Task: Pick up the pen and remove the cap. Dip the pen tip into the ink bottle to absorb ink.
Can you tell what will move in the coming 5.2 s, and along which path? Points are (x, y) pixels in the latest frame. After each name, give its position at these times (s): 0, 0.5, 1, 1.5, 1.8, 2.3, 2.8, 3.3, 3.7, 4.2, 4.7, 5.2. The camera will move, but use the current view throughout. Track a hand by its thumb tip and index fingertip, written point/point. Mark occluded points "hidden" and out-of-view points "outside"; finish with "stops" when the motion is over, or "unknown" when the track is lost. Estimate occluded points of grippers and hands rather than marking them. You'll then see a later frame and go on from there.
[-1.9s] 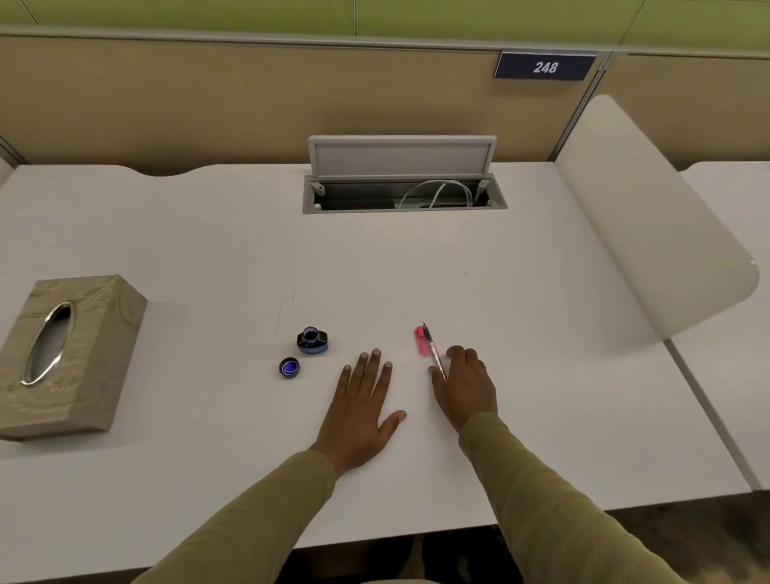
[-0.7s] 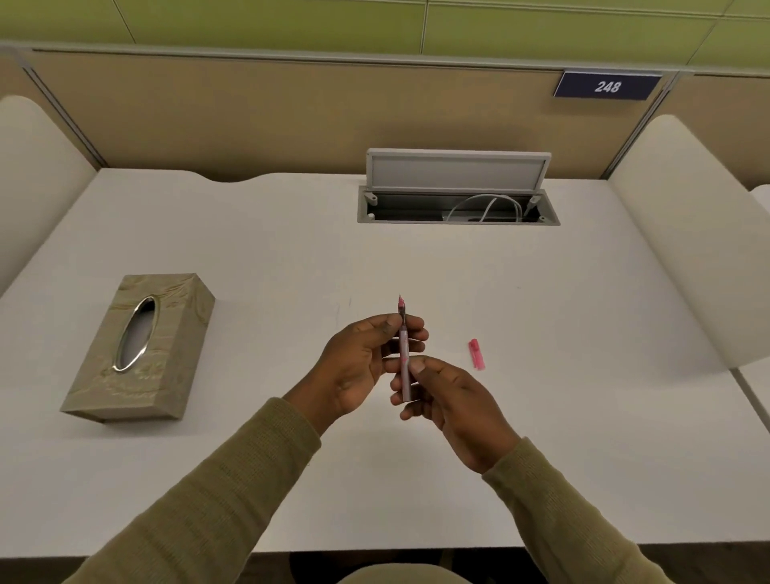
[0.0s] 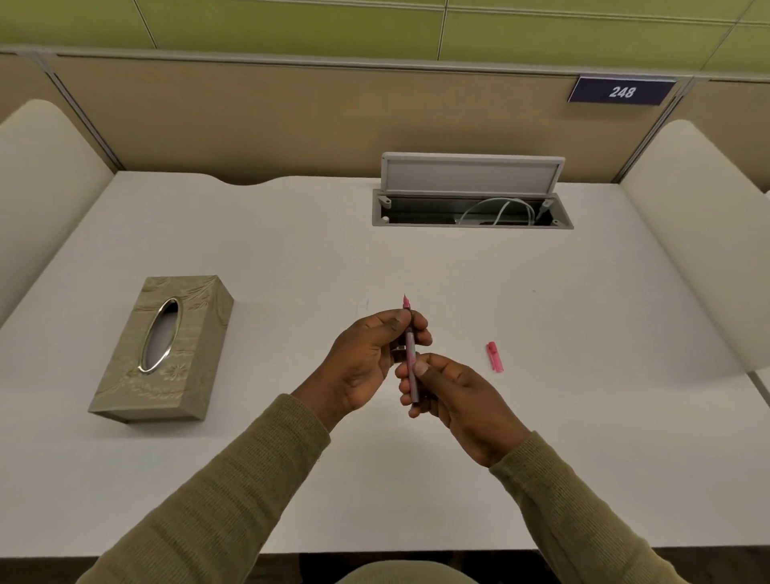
pink-nibbed fountain pen with converter: (409, 331) (409, 335) (414, 336) (416, 335) (421, 338) (423, 339) (424, 338) (425, 337) (422, 332) (416, 330) (427, 344) (432, 347)
silver patterned pen barrel: (413, 378) (413, 385) (423, 374) (423, 385) (429, 389) (429, 390) (432, 388) (433, 392) (435, 394) (479, 366) (512, 360) (506, 365)
left hand: (403, 315)/(425, 326) (406, 318)/(426, 327) (401, 327)/(423, 328) (404, 325)/(425, 326) (409, 328)/(430, 329) (411, 329)/(431, 331) (412, 327)/(431, 328) (416, 326)/(434, 328) (412, 319)/(428, 318) (403, 313)/(419, 313) (417, 325)/(430, 325) (421, 327)/(436, 328)
right hand: (416, 363)/(396, 375) (418, 364)/(388, 375) (415, 368)/(406, 373) (429, 366)/(397, 366) (422, 365)/(409, 369) (435, 363)/(403, 371) (424, 367)/(413, 370) (435, 363)/(407, 368) (439, 380)/(410, 379) (481, 376)/(482, 370) (516, 369)/(517, 363) (514, 371)/(516, 362)

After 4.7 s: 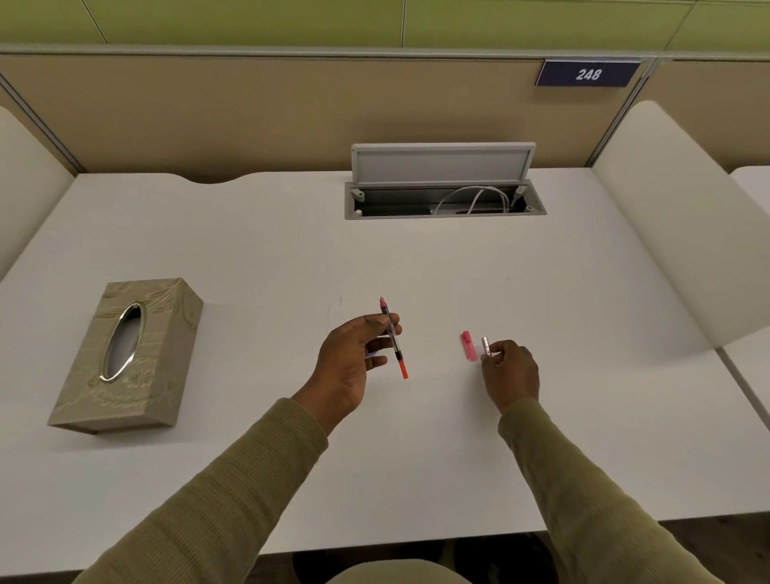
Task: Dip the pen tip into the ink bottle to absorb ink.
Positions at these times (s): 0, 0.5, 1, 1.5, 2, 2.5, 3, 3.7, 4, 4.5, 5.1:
pink-nibbed fountain pen with converter: (393, 337) (400, 340) (401, 340) (403, 339) (401, 330) (400, 312) (377, 312) (364, 321) stops
silver patterned pen barrel: (486, 348) (481, 353) (480, 352) (480, 353) (483, 379) stops
left hand: (382, 319)/(396, 318) (387, 321)/(402, 320) (390, 322)/(403, 319) (391, 320)/(405, 319) (386, 314)/(398, 310) (345, 308)/(346, 299) (368, 322)/(370, 312) (369, 330)/(366, 322) stops
right hand: (490, 357)/(491, 351) (488, 360)/(490, 350) (489, 355)/(493, 348) (487, 347)/(491, 342) (407, 356)/(397, 359) (432, 308)/(426, 310) (390, 289)/(389, 293) (365, 301)/(367, 304) (366, 298)/(370, 300) (368, 297)/(371, 300) (364, 299)/(377, 301)

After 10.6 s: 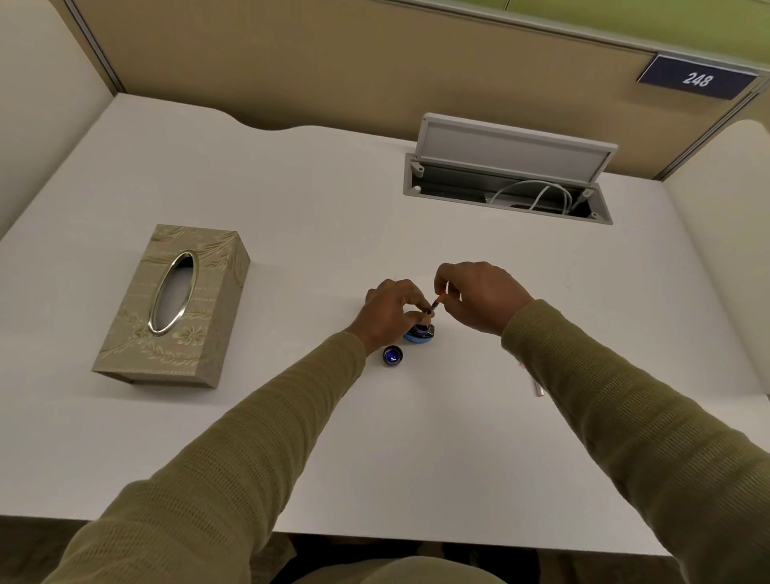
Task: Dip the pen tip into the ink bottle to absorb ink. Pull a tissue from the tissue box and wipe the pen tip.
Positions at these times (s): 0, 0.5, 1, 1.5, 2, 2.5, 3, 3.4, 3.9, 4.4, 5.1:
pink-nibbed fountain pen with converter: (432, 308) (433, 308) (434, 308) (435, 308) (439, 306) (444, 311) (455, 315) (459, 316) (465, 324) (457, 305) (465, 278)
left hand: (428, 316)/(429, 312) (429, 317)/(431, 313) (430, 317)/(431, 314) (432, 318)/(433, 313) (435, 314)/(436, 308) (422, 298)/(424, 289) (406, 301)/(411, 296) (408, 301)/(413, 298) (397, 295)/(412, 289) (423, 309)/(427, 298) (466, 266)/(470, 263)
right hand: (444, 292)/(441, 289) (440, 289)/(449, 289) (444, 289)/(449, 291) (445, 288)/(452, 291) (453, 289)/(452, 294) (466, 295)/(464, 299) (481, 305)/(476, 309) (485, 308)/(480, 315) (488, 330)/(481, 333) (473, 324)/(465, 321) (464, 303)/(450, 303)

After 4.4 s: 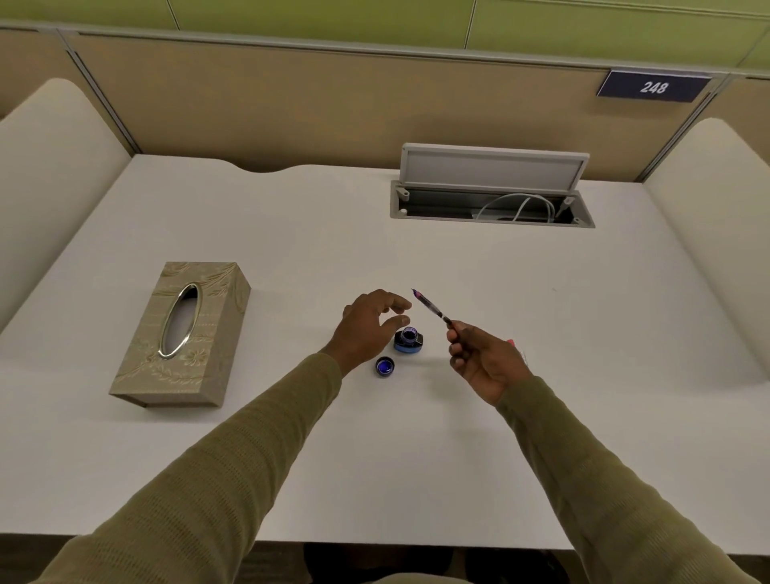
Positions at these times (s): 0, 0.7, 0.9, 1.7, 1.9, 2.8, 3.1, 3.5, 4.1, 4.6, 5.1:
pink-nibbed fountain pen with converter: (438, 312) (437, 284) (441, 277) (442, 274) (442, 275) (426, 295) (406, 297) (382, 303) (371, 310) (361, 308) (348, 309)
left hand: (406, 318)/(409, 307) (435, 273)/(439, 269) (441, 263)/(441, 263) (441, 259)/(448, 261) (440, 261)/(447, 263) (385, 279)/(392, 280) (288, 301)/(290, 308) (179, 314)/(182, 313) (183, 322)/(193, 312) stops
right hand: (454, 328)/(446, 326) (440, 308)/(428, 309) (440, 303)/(426, 304) (440, 309)/(430, 307) (440, 309)/(429, 308) (425, 308)/(415, 303) (407, 312)/(397, 308) (384, 317)/(373, 313) (372, 324)/(362, 319) (362, 322)/(353, 318) (348, 322)/(339, 319)

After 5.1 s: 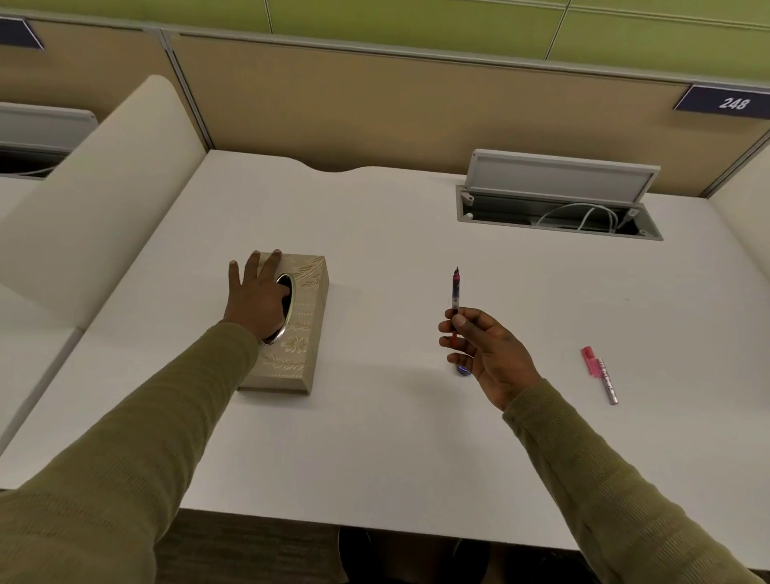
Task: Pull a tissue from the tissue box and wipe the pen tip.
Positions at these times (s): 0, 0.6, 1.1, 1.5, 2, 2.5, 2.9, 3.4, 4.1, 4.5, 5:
pink-nibbed fountain pen with converter: (456, 305) (446, 303) (438, 300) (434, 301) (431, 309) (429, 311) (425, 310) (426, 314) (422, 309) (423, 310) (425, 315)
beige marbled tissue box: (282, 323) (282, 323) (282, 323) (282, 323) (278, 325) (274, 335) stops
left hand: (275, 305)/(281, 303) (274, 300)/(274, 296) (266, 306)/(267, 301) (273, 314)/(281, 301) (276, 301)/(276, 301) (274, 306)/(272, 310) (270, 293)/(271, 288) (273, 305)/(277, 305) (266, 293)/(267, 294) (275, 303)/(269, 304) (267, 311)/(271, 308)
right hand: (456, 317)/(445, 314) (447, 317)/(437, 313) (438, 312)/(428, 308) (436, 315)/(426, 310) (432, 323)/(422, 319) (431, 324)/(421, 321) (427, 323)/(417, 320) (427, 328)/(418, 324) (424, 322)/(415, 319) (425, 323)/(415, 320) (428, 328)/(418, 325)

